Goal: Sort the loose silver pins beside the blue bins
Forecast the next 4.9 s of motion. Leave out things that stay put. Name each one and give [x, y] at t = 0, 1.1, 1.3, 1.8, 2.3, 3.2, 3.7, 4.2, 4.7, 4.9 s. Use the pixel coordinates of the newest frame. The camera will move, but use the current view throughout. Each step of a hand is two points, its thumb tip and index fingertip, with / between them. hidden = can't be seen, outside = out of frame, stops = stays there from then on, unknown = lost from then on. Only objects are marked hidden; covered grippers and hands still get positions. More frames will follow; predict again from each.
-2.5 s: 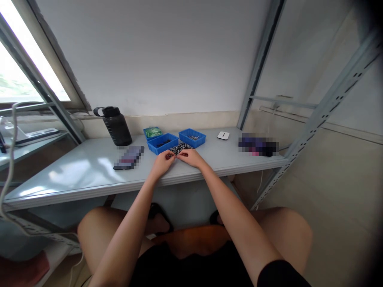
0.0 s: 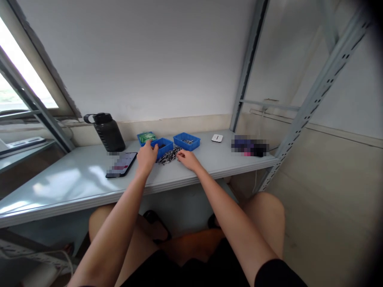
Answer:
left hand: [157, 146]/[155, 142] [169, 162]/[165, 161] [169, 162]/[166, 160] [170, 162]/[168, 160] [171, 162]/[169, 160] [170, 162]/[167, 161] [170, 162]/[167, 162] [174, 162]/[172, 161] stops

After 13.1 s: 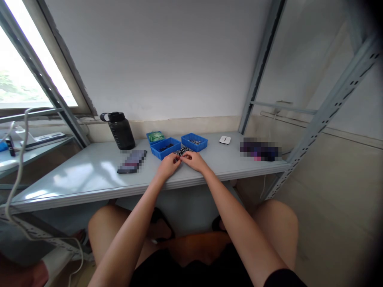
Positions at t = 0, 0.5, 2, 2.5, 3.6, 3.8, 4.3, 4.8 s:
right hand: [182, 158]/[182, 159] [183, 156]/[183, 155] [183, 156]/[182, 160] [182, 158]/[182, 159] [185, 154]/[184, 154] [184, 156]/[184, 158] [189, 150]/[187, 151] [193, 149]/[195, 141]

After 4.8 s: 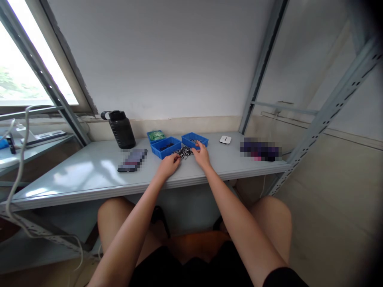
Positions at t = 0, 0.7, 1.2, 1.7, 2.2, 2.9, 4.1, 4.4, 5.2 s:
right hand: [193, 148]/[195, 141] [193, 149]/[195, 141] [184, 156]/[184, 155] [186, 159]/[183, 158] [186, 159]/[182, 159] [185, 159]/[182, 156] stops

